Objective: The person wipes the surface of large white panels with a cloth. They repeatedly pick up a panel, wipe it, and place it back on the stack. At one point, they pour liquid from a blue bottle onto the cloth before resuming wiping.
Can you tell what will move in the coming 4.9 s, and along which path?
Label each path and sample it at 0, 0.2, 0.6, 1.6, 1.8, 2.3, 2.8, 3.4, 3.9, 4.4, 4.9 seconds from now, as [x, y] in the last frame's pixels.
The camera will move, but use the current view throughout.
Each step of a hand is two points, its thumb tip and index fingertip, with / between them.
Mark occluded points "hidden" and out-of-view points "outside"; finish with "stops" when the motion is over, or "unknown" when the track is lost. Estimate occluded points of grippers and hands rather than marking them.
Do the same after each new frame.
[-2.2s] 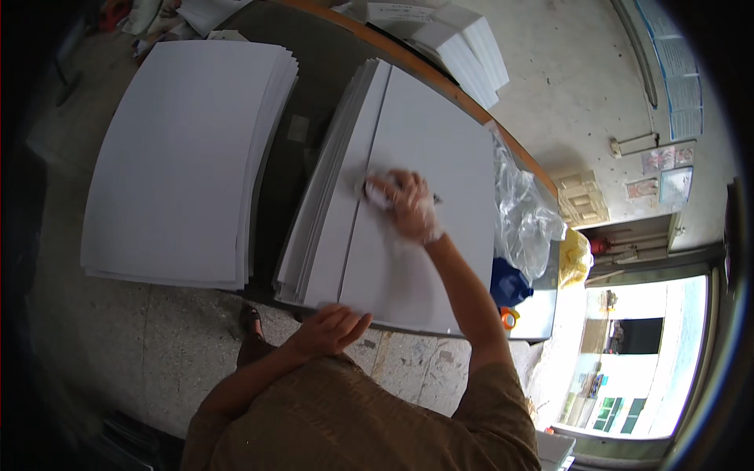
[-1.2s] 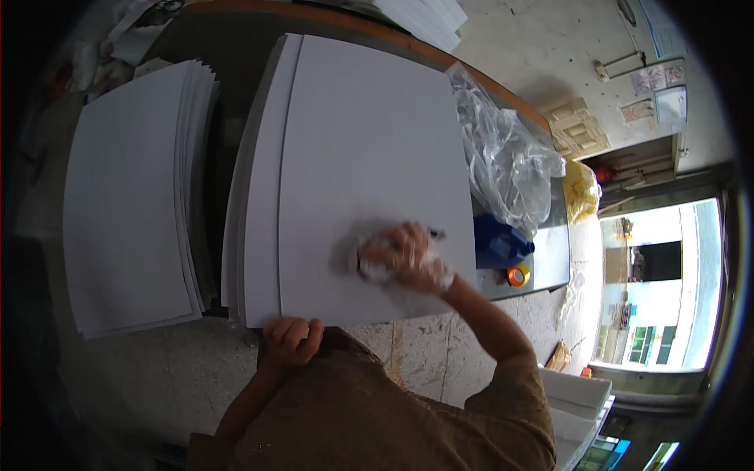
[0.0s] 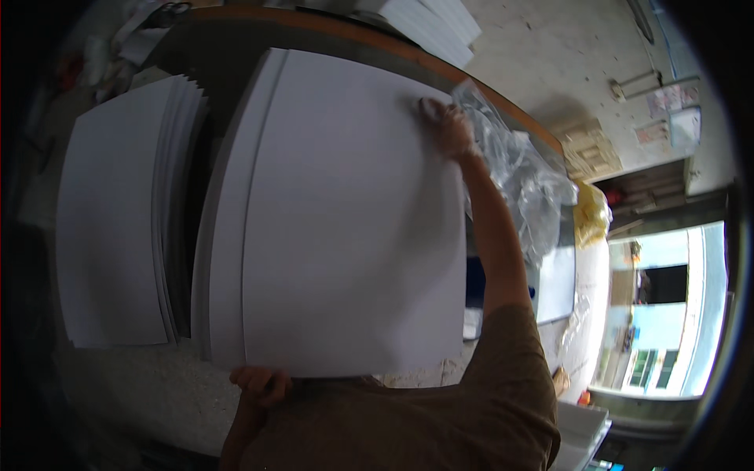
crumpled white cloth: [432, 110] [432, 74] [442, 243] [478, 320] [475, 319] [466, 326] [451, 338] [387, 322] [247, 329] [258, 156] [292, 52]
large white panel: [359, 206] [359, 206] [359, 206] [363, 204] [366, 203] [343, 188] [94, 191] [121, 210] [114, 217] stops
left hand: [282, 378]/[281, 378] [278, 377]/[279, 384] [281, 364]/[282, 364] [248, 318]/[246, 294] [239, 315]/[247, 292] [268, 330]/[260, 307] [74, 331]/[69, 317] [89, 329]/[86, 328] [260, 359]/[255, 356] [278, 365]/[264, 363] [274, 369]/[261, 375]
right hand: [428, 127]/[425, 105] [420, 81]/[427, 66] [429, 251]/[440, 226] [499, 308]/[482, 298] [500, 306]/[481, 296] [491, 313]/[473, 297] [476, 326]/[456, 310] [383, 331]/[392, 297] [257, 343]/[230, 321] [262, 173]/[251, 149] [288, 64]/[294, 45]

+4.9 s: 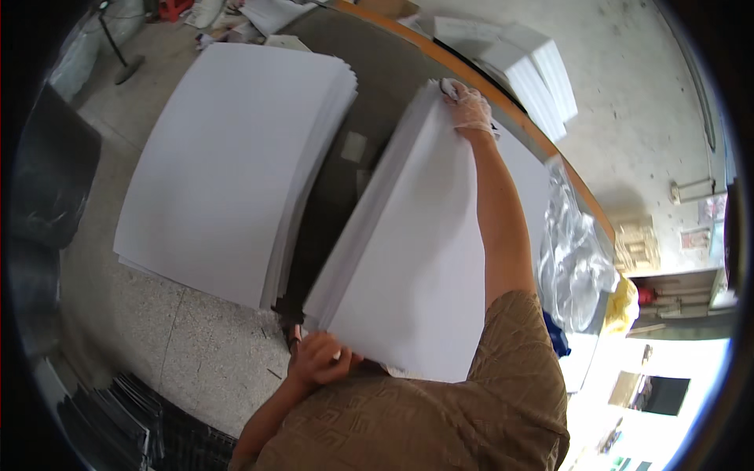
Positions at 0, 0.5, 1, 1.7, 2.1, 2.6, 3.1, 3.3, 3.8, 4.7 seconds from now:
crumpled white cloth: [450, 88] [398, 343] [482, 102] [459, 315] [508, 125] [465, 370] [533, 153] [533, 153] [501, 376] [503, 355]
large white panel: [436, 235] [436, 235] [436, 235] [436, 235] [436, 235] [436, 235] [436, 235] [436, 235] [436, 235] [453, 226]
left hand: [358, 353]/[348, 355] [360, 345]/[348, 344] [353, 358]/[340, 360] [347, 354]/[335, 349] [341, 359]/[329, 356] [338, 346]/[328, 341] [334, 358]/[322, 353] [335, 354]/[324, 351] [346, 352]/[340, 331] [412, 327]/[418, 316]
right hand: [446, 98]/[452, 83] [397, 349]/[397, 329] [476, 111]/[486, 97] [452, 318]/[457, 298] [506, 134]/[513, 121] [460, 372]/[466, 358] [527, 163]/[530, 147] [528, 160]/[537, 148] [490, 375]/[505, 363] [507, 357]/[518, 340]

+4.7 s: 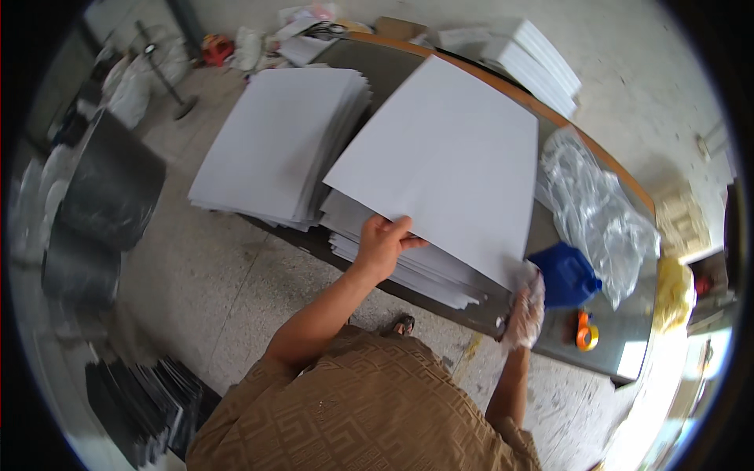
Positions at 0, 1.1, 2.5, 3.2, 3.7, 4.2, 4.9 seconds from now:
crumpled white cloth: [522, 288] [466, 239] [442, 78] [434, 174] [470, 107] [462, 250] [500, 144]
large white panel: [450, 165] [284, 139] stops
left hand: [403, 216]/[411, 211] [235, 204]/[233, 208] [369, 268]/[361, 266] [367, 263]/[360, 259] [358, 260]/[353, 253] [361, 256]/[354, 250] [348, 254]/[344, 248]
right hand: [524, 287]/[537, 272] [457, 253]/[471, 224] [441, 85]/[445, 74] [436, 182]/[434, 160] [466, 117]/[471, 103] [460, 262]/[459, 230] [498, 156]/[504, 142]

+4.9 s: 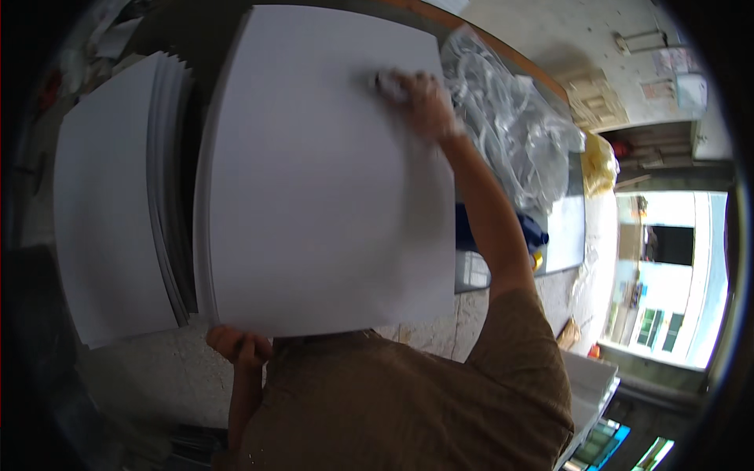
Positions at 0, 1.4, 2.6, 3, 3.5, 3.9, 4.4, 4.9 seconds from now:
crumpled white cloth: [391, 85] [465, 265] [476, 276] [457, 282] [420, 281] [253, 272] [248, 229] outside
large white panel: [332, 162] [332, 162] [326, 148] [95, 196] [120, 201] stops
left hand: [258, 335]/[250, 336] [263, 333]/[245, 316] [291, 291]/[284, 268] [104, 329]/[100, 316] [119, 321]/[123, 322] [263, 323]/[257, 317] [280, 317]/[269, 315] [284, 336]/[270, 336]
right hand: [391, 104]/[396, 79] [456, 272]/[468, 247] [483, 278]/[483, 248] [461, 281]/[465, 249] [411, 291]/[421, 255] [267, 289]/[240, 264] [261, 235]/[235, 206] [276, 8]/outside

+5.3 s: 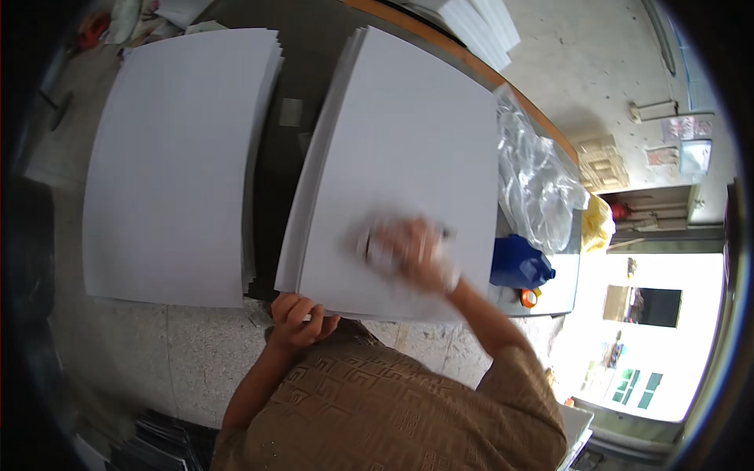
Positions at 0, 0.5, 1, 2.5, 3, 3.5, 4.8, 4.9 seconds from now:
crumpled white cloth: [384, 246] [413, 95] [422, 135] [450, 306] [490, 100] [477, 189] [498, 294] [502, 301]
left hand: [335, 316]/[321, 312] [331, 324]/[319, 321] [327, 321]/[310, 315] [316, 312]/[300, 303] [315, 327]/[298, 319] [319, 315]/[309, 305] [373, 284]/[371, 264] [340, 295]/[333, 269]
right hand: [382, 253]/[377, 223] [412, 109]/[404, 91] [422, 152]/[425, 130] [448, 314]/[452, 292] [479, 112]/[473, 95] [474, 199]/[483, 180] [507, 296]/[507, 277] [517, 301]/[518, 280]

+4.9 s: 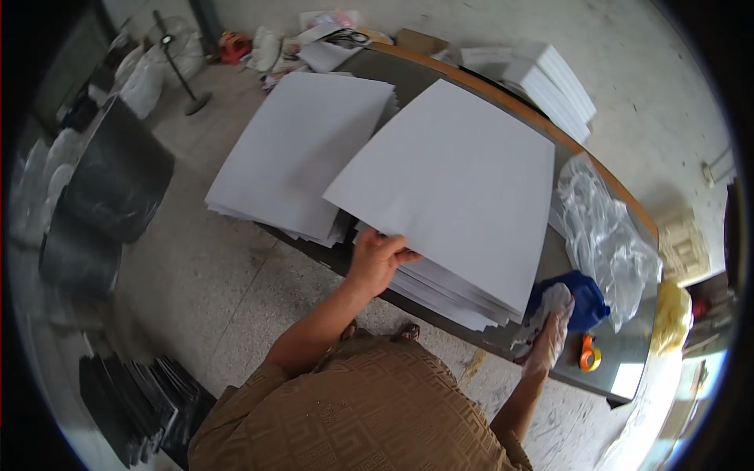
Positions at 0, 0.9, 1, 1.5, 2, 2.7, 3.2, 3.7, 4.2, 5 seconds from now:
crumpled white cloth: [549, 312] [521, 297] [518, 283] [393, 221] [438, 143] [443, 170] [462, 186] [489, 136] [489, 253] [499, 287]
large white panel: [459, 186] [307, 151] stops
left hand: [399, 235]/[399, 217] [248, 209]/[251, 210] [247, 214]/[248, 216] [393, 273]/[395, 258] [400, 281]/[396, 267] [394, 283]/[387, 273] [394, 284]/[387, 272] [389, 282]/[379, 271] [389, 278]/[380, 264] [385, 276]/[373, 263]
right hand: [562, 308]/[567, 295] [526, 294]/[534, 277] [513, 283]/[525, 265] [397, 235]/[397, 205] [435, 150]/[439, 135] [443, 182]/[446, 164] [461, 193]/[461, 173] [488, 144]/[493, 132] [488, 260]/[486, 237] [495, 290]/[499, 263]

